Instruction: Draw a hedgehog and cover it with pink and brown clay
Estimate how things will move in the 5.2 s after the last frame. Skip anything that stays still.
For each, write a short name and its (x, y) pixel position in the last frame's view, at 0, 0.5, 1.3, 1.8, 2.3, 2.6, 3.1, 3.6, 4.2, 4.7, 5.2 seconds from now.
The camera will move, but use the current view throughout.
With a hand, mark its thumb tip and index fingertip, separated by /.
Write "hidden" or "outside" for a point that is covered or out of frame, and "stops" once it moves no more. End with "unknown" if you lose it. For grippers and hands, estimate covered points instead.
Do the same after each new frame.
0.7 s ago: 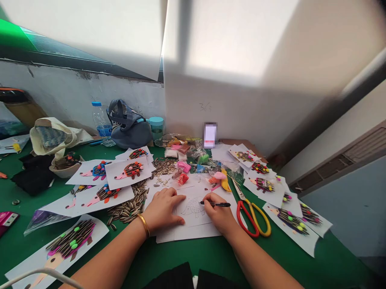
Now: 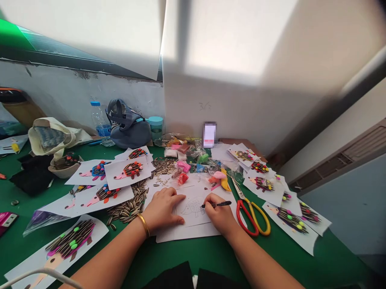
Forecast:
right hand: (208, 203)/(205, 207) (210, 205)/(207, 208) (209, 202)/(206, 206) (208, 201)/(205, 203) (207, 200)/(205, 202) (206, 199)/(203, 200) (207, 196)/(204, 197) (205, 197)/(202, 198) (208, 196)/(206, 198) (209, 197)/(207, 201) (211, 198)/(208, 202)

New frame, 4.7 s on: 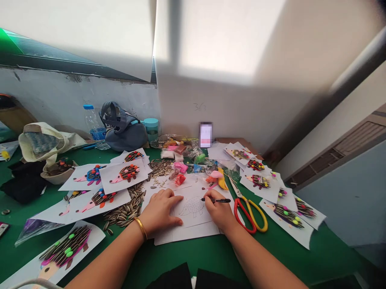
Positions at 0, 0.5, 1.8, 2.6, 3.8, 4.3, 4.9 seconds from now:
right hand: (207, 197)/(205, 201) (208, 198)/(206, 202) (210, 201)/(209, 204) (210, 198)/(207, 203) (210, 198)/(208, 202) (212, 197)/(210, 201) (213, 196)/(213, 202)

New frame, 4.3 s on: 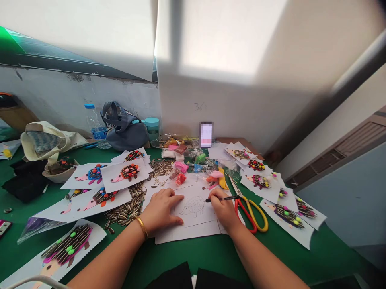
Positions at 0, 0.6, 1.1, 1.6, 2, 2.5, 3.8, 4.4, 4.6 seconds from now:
black pen: (222, 199) (222, 196) (221, 197) (218, 200) (209, 213) (230, 212) (224, 205) stops
bag of light pink clay: (217, 174) (217, 174) (217, 174) (217, 174) (217, 174) (217, 174) (191, 201) (187, 203) (186, 203)
left hand: (183, 223)/(185, 198) (183, 223)/(184, 198) (182, 223)/(185, 198) (182, 221)/(183, 195) (181, 224)/(183, 199) (183, 217)/(184, 200) (179, 200)/(183, 203) (186, 205)/(184, 201) (187, 206)/(186, 204)
right hand: (213, 196)/(211, 201) (214, 196)/(214, 201) (212, 197)/(213, 202) (209, 195)/(205, 191) (207, 205)/(199, 200) (228, 190)/(219, 183) (191, 203)/(189, 200) (191, 206)/(189, 207) (190, 206)/(186, 208)

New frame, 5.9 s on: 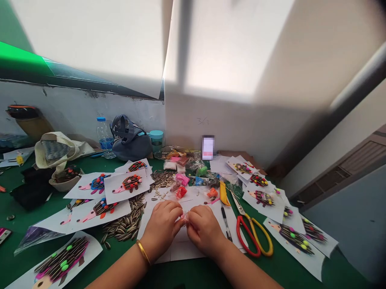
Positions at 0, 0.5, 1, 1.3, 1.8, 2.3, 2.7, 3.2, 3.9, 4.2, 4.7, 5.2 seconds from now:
bag of light pink clay: (186, 218) (189, 216) (190, 216) (190, 217) (192, 216) (217, 197) (220, 199) stops
small piece of pink clay: hidden hidden hidden hidden (181, 211) (181, 209) (182, 215) (183, 212) (186, 218) stops
left hand: (186, 218)/(183, 218) (185, 217)/(186, 215) (182, 213)/(188, 209) (185, 215)/(181, 217) (180, 209)/(181, 210) (181, 210)/(181, 209) (186, 215)/(183, 221) (187, 212)/(189, 216) (187, 213)/(188, 225) (188, 213)/(188, 224) (188, 214)/(187, 223) (190, 219)/(187, 226)
right hand: (190, 223)/(189, 226) (192, 222)/(190, 223) (193, 218)/(192, 221) (192, 219)/(190, 220) (193, 217)/(191, 219) (220, 197)/(216, 192) (189, 224)/(186, 211) (188, 220)/(182, 211) (187, 223)/(183, 216) (185, 223)/(183, 215) (187, 222)/(183, 215) (186, 224)/(183, 218)

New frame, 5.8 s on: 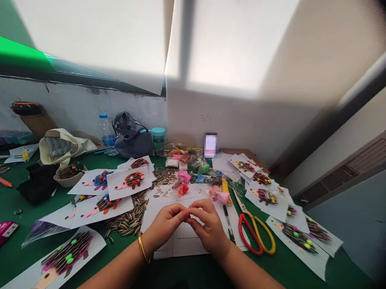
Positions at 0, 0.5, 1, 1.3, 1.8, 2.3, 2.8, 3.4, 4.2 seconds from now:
small piece of pink clay: (189, 213) (190, 213) (190, 214) (188, 215) (189, 215) (205, 203) (202, 206) (192, 214) (191, 215)
left hand: (191, 212)/(190, 220) (191, 214)/(191, 220) (191, 214)/(191, 222) (191, 216)/(188, 221) (190, 213)/(188, 221) (184, 243)/(192, 210) (186, 243)/(191, 207) (188, 238)/(191, 207) (185, 208)/(186, 214)
right hand: (189, 218)/(185, 211) (189, 219)/(186, 214) (189, 219)/(187, 215) (188, 220)/(185, 214) (191, 218)/(188, 214) (206, 203)/(206, 205) (204, 207)/(201, 203) (193, 214)/(191, 214) (193, 216)/(190, 216)

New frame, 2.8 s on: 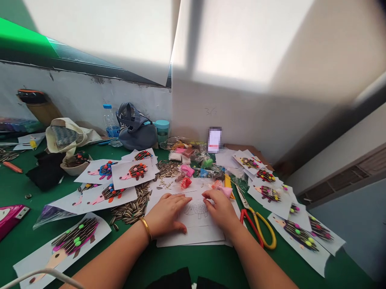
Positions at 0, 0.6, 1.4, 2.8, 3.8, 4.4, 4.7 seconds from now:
small piece of pink clay: (204, 199) (194, 206) (194, 207) (187, 221) (189, 214) (191, 205) (193, 208)
left hand: (187, 233)/(193, 200) (190, 229)/(194, 200) (188, 201)/(188, 207) (183, 208)/(186, 208) (182, 210)/(186, 208) (193, 204)/(194, 207) (194, 206)/(193, 211)
right hand: (206, 200)/(203, 197) (195, 207)/(193, 207) (195, 209)/(193, 208) (194, 224)/(186, 223) (193, 217)/(188, 213) (192, 206)/(193, 188) (192, 211)/(193, 212)

